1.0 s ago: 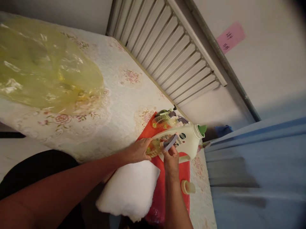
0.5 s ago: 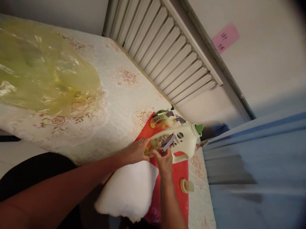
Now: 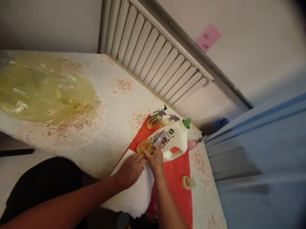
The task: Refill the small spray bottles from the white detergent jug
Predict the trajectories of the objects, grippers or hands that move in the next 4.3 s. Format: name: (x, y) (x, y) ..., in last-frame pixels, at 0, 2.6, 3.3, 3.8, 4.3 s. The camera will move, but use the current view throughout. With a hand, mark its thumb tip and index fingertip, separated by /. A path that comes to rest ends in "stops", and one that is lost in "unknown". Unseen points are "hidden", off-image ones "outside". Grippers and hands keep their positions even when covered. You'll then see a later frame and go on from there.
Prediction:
yellow spray bottle with grey trigger: (147, 146) (182, 133) stops
right hand: (144, 150)/(150, 143) (184, 133)/(186, 134) unknown

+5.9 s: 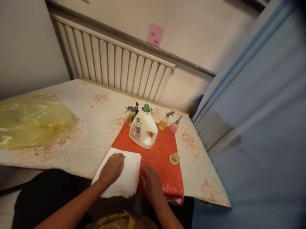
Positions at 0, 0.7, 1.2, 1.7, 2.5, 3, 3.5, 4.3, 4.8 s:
clear yellowish ribbed spray bottle: (131, 119) (131, 119) (129, 121) (130, 120) (120, 138) (120, 151) stops
grey and pale green spray head with tube: (131, 109) (131, 109) (130, 109) (132, 110) (114, 124) (115, 136) stops
left hand: (122, 161)/(126, 158) (121, 150)/(123, 147) (131, 125)/(126, 117) (134, 123)/(130, 118) (122, 143)/(116, 133) (122, 157)/(117, 144) stops
right hand: (145, 176)/(142, 170) (128, 164)/(124, 164) (128, 166)/(123, 166) (127, 166)/(123, 164) (128, 164)/(124, 166) stops

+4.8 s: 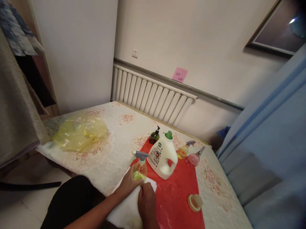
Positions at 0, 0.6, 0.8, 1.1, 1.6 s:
clear yellowish ribbed spray bottle: (140, 171) (144, 163) stops
grey and pale green spray head with tube: (141, 155) (147, 150) (148, 150) (147, 152) (149, 153)
left hand: (140, 180)/(137, 163) (144, 171)/(143, 155) (143, 169)/(144, 153) (141, 170)/(143, 155) (141, 170)/(143, 155)

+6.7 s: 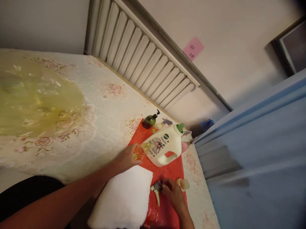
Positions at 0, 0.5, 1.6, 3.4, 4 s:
white detergent jug with green spout: (164, 146) (164, 146) (164, 146) (162, 144) (169, 131)
right hand: (164, 185)/(162, 185) (165, 184)/(163, 185) (166, 185)/(163, 185) (168, 150)/(169, 151) (179, 134)/(180, 137)

